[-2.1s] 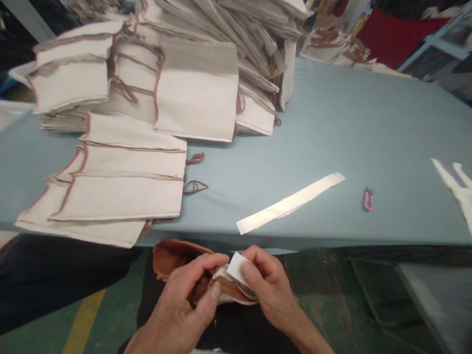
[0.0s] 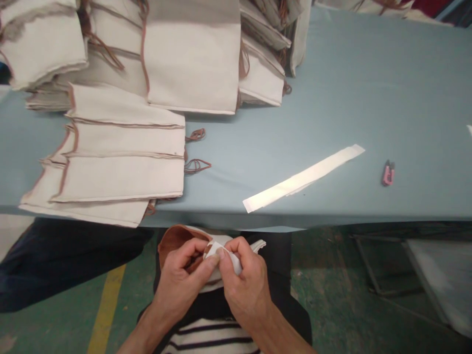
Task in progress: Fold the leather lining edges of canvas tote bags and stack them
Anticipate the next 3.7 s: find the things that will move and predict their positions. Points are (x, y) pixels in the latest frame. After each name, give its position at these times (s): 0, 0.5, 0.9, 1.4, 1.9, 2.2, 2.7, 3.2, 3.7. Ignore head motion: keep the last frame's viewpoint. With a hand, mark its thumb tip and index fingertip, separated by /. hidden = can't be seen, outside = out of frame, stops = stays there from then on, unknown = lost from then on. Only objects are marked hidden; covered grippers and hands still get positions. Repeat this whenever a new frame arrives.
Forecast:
cream canvas tote bag with brown lining and white strip: (206, 262) (207, 262) (209, 262) (209, 271) (203, 303) (190, 332) (199, 338) (203, 310) (201, 300)
left hand: (216, 254)/(216, 260) (217, 253)/(216, 260) (214, 249)/(215, 261) (214, 261)/(205, 292) (206, 266)/(212, 291) (195, 284)/(219, 275) (189, 285)/(198, 295) (195, 286)/(219, 270) (175, 285)/(194, 284)
right hand: (223, 249)/(223, 262) (223, 247)/(224, 260) (222, 247)/(226, 256) (207, 257)/(229, 269) (207, 245)/(230, 285) (196, 285)/(187, 238) (200, 310)/(249, 310) (208, 290)/(239, 279) (220, 282)/(223, 294)

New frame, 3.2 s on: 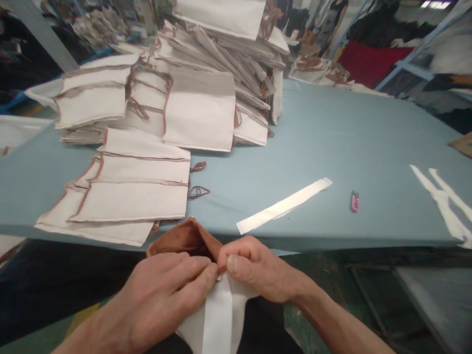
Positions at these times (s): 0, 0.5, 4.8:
cream canvas tote bag with brown lining and white strip: (209, 300) (205, 298) outside
left hand: (202, 283)/(220, 274) (187, 284)/(199, 288) outside
right hand: (216, 272)/(235, 283) (220, 282)/(222, 296) (144, 228)/(147, 216)

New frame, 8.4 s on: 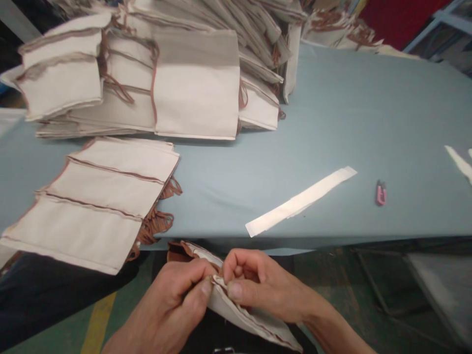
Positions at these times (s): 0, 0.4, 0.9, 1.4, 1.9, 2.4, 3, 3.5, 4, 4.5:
cream canvas tote bag with brown lining: (229, 295) (228, 292) (227, 299) (214, 289) (206, 300) (233, 288) (248, 296) (238, 309) (235, 319) (233, 287)
left hand: (216, 274)/(213, 302) (222, 273)/(218, 303) (234, 298)/(222, 329) (207, 280)/(208, 312) (194, 274)/(207, 278) (233, 286)/(235, 297) (241, 294)/(241, 322) (237, 296)/(228, 337) (227, 295)/(215, 346) (214, 270)/(210, 304)
right hand: (216, 299)/(229, 289) (230, 284)/(235, 291) (224, 288)/(250, 302) (215, 280)/(228, 293) (224, 297)/(225, 310) (243, 292)/(246, 309) (257, 288)/(251, 295) (243, 287)/(257, 306) (241, 299)/(248, 301) (266, 255)/(263, 265)

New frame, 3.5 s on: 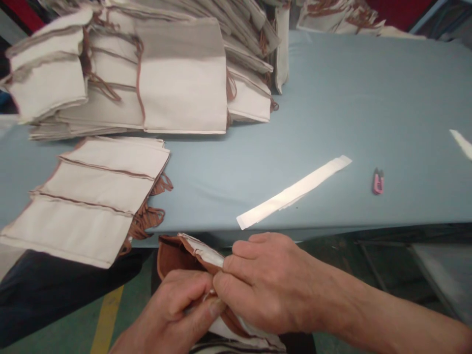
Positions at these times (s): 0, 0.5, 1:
cream canvas tote bag with brown lining: (220, 298) (217, 308) (221, 277)
left hand: (220, 286)/(209, 324) (208, 284)/(199, 333) (201, 262)/(197, 294)
right hand: (222, 276)/(237, 295) (224, 288)/(229, 290) (253, 247)/(250, 256)

